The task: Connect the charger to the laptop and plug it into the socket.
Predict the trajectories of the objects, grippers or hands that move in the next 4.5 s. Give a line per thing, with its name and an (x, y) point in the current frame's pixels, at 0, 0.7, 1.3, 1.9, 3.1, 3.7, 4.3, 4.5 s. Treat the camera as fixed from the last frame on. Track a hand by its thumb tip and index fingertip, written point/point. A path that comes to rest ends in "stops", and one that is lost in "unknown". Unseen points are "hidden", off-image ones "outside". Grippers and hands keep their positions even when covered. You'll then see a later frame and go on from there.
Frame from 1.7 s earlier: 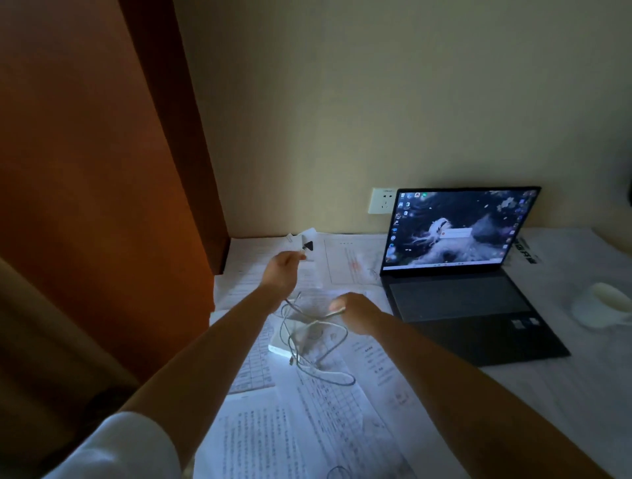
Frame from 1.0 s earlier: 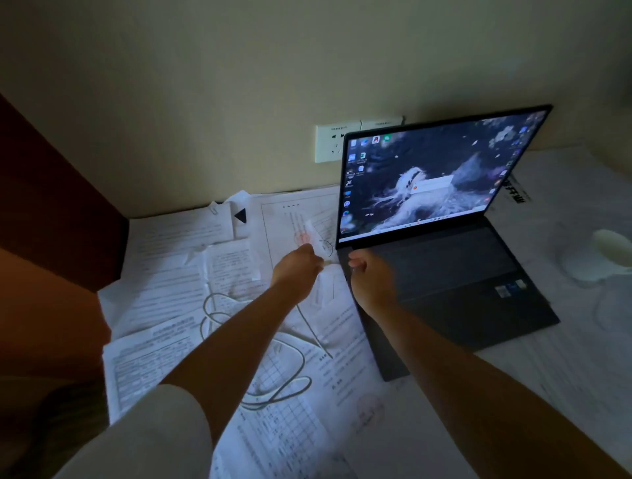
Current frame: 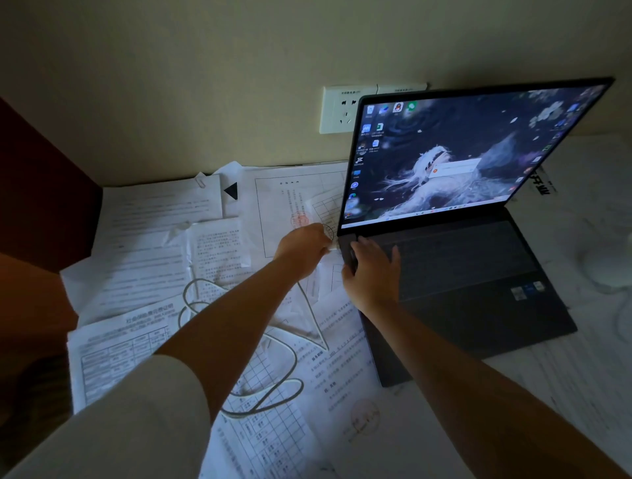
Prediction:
left hand: (330, 242)/(327, 239) (330, 244)/(331, 240) (320, 234)/(319, 233) (307, 240)/(303, 244) (323, 248)/(328, 242) (331, 244)/(334, 240) (322, 243)/(328, 239) (324, 242)/(329, 237)
right hand: (346, 258)/(354, 237) (346, 258)/(352, 237) (344, 261)/(351, 238) (345, 247)/(352, 253) (346, 256)/(351, 251) stops

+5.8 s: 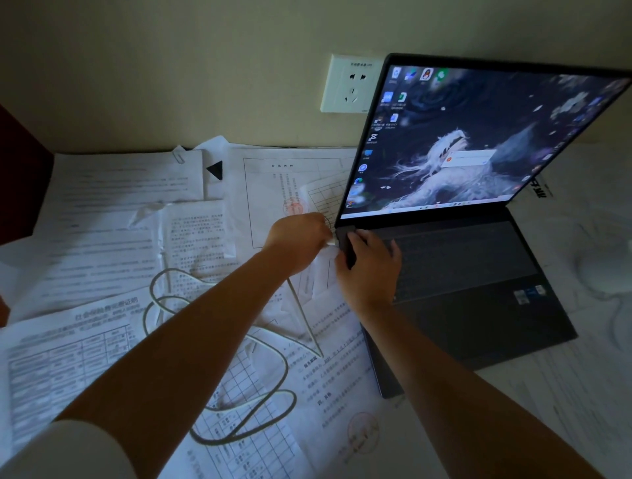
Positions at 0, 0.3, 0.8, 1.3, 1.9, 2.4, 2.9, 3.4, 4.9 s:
white charger adapter: hidden hidden hidden (155, 393) (169, 393) (172, 404) (176, 427) hidden (389, 78)
white charging cable: (255, 351) (255, 350) (254, 347) (228, 367) (230, 336) (234, 346) (229, 360) (323, 470) (326, 286)
left hand: (326, 234)/(328, 235) (330, 236)/(328, 235) (325, 238)/(329, 223) (152, 273)/(168, 269) (208, 369)/(198, 319) (174, 362)/(197, 322) (212, 369)/(174, 375) (93, 257)/(126, 254) (376, 89)/(369, 109)
right hand: (341, 252)/(350, 237) (341, 256)/(347, 244) (342, 258)/(350, 229) (246, 290)/(244, 270) (213, 361)/(199, 365) (233, 352)/(236, 303) (248, 372)/(225, 327) (225, 406)/(243, 310) (441, 70)/(416, 108)

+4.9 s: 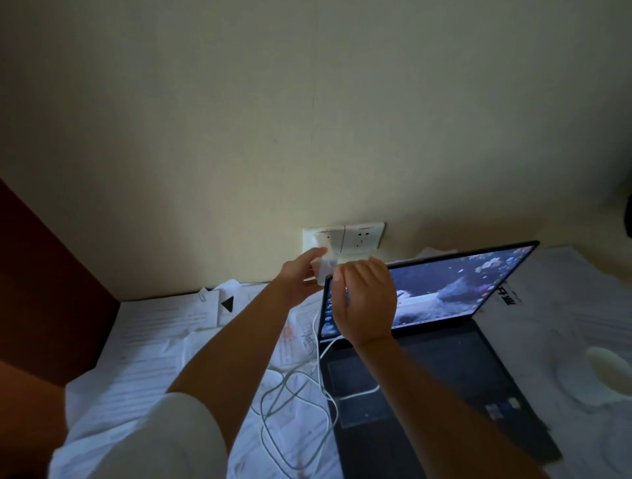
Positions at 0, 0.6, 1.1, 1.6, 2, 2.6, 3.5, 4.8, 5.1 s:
white charger adapter: (324, 261) (331, 254) (331, 249) (329, 247) (330, 246) (330, 246) (327, 252) hidden hidden
white charging cable: (298, 407) (299, 405) (300, 404) (301, 403) (300, 403) (300, 402) (291, 395) stops
left hand: (328, 254)/(328, 264) (333, 258)/(333, 268) (336, 248)/(334, 262) (334, 245)/(325, 259) (331, 242)/(321, 257) (334, 240)/(327, 256) (344, 393)/(303, 350) (346, 451)/(313, 364) (347, 454)/(314, 363)
right hand: (344, 265)/(341, 280) (345, 264)/(341, 280) (338, 263)/(338, 276) (338, 259)/(337, 274) (337, 259)/(336, 273) (335, 261)/(336, 273) (332, 281)/(338, 252) (314, 262)/(325, 223) (318, 266)/(326, 224)

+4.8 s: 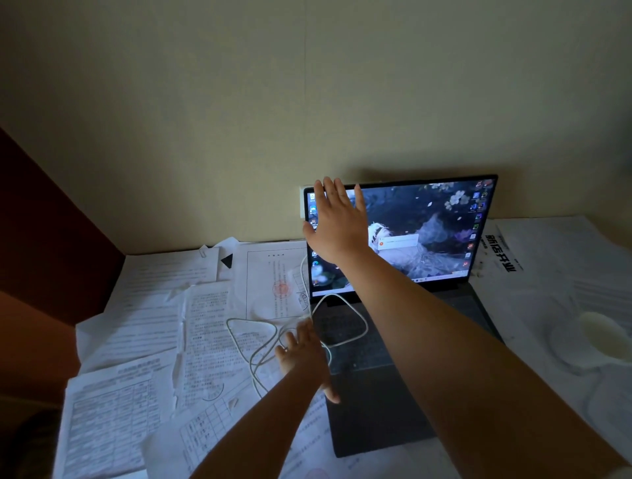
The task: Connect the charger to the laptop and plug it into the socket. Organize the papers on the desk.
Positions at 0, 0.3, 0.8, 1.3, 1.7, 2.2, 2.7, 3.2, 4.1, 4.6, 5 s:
dark gray laptop: (397, 293) (399, 294) (397, 301) (397, 301) (412, 307) (412, 304) (405, 299) stops
left hand: (334, 396)/(306, 319) (334, 398)/(308, 317) (332, 378)/(307, 310) (325, 355)/(320, 342) (343, 396)/(326, 369) (347, 402)/(324, 383) (355, 397)/(329, 369) (372, 432)/(357, 404) outside outside outside
right hand: (307, 217)/(320, 178) (310, 221)/(320, 179) (320, 249)/(332, 208) (364, 310)/(372, 294) (441, 372)/(450, 346) (467, 376)/(487, 354) (465, 378)/(490, 355) (461, 414)/(472, 383) outside outside outside

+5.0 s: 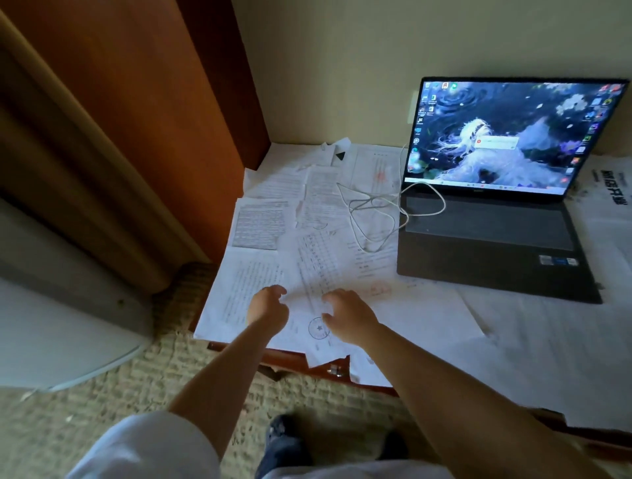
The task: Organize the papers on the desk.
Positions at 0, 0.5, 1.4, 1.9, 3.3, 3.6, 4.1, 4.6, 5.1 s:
printed text document with bold title: (247, 292) (252, 294) (247, 296) (211, 305) (238, 273) (227, 278) (212, 320) hidden hidden
table sheet with round black stamp: (322, 277) (322, 277) (322, 277) (322, 277) (321, 272) (303, 265) (232, 277) (237, 274) (251, 274)
left hand: (274, 306)/(284, 290) (217, 304)/(212, 290) (219, 303)/(215, 304) (172, 321)/(167, 320) (186, 310)/(198, 299) (187, 315)/(193, 297) (198, 311)/(209, 305) (209, 286)/(215, 288) (205, 296)/(212, 292)
right hand: (325, 310)/(326, 299) (246, 344)/(249, 302) (254, 312)/(255, 332) (223, 325)/(219, 320) (305, 336)/(320, 299) (303, 306)/(307, 296) (211, 304)/(217, 288) (205, 276)/(216, 305) (299, 300)/(302, 303)

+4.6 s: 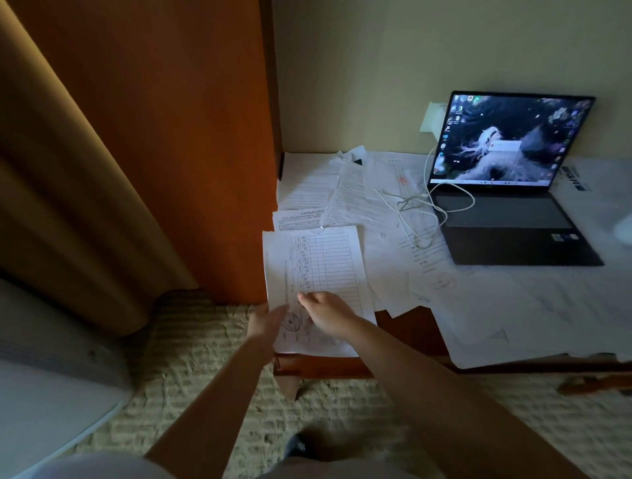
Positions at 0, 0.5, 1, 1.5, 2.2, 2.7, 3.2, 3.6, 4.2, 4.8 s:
table sheet with round black stamp: (316, 286) (328, 283) (323, 278) (344, 306) (347, 355) hidden hidden hidden hidden hidden
text sheet with red stamp: (456, 286) (456, 286) (458, 290) (409, 288) (368, 302) (335, 278) (325, 297) (328, 282) (311, 251) (234, 273)
form with dense printed table: (298, 220) (298, 220) (298, 220) (298, 220) (298, 220) (298, 220) (298, 220) hidden hidden (316, 257)
left hand: (288, 304)/(288, 305) (290, 314)/(293, 309) (302, 333)/(307, 330) (338, 343)/(338, 339) (319, 326)/(352, 337) (303, 323)/(308, 308) (299, 307)/(294, 303) (297, 304)/(298, 286) (303, 283)/(300, 285) (218, 336)/(222, 327)
right hand: (297, 292)/(306, 321) (388, 302)/(388, 304) (443, 320)/(449, 308) (404, 313)/(391, 312) (379, 343)/(388, 354) (391, 296)/(398, 290) (382, 303)/(373, 276) (379, 293)/(370, 282) (371, 262)/(370, 247) (310, 327)/(321, 297)

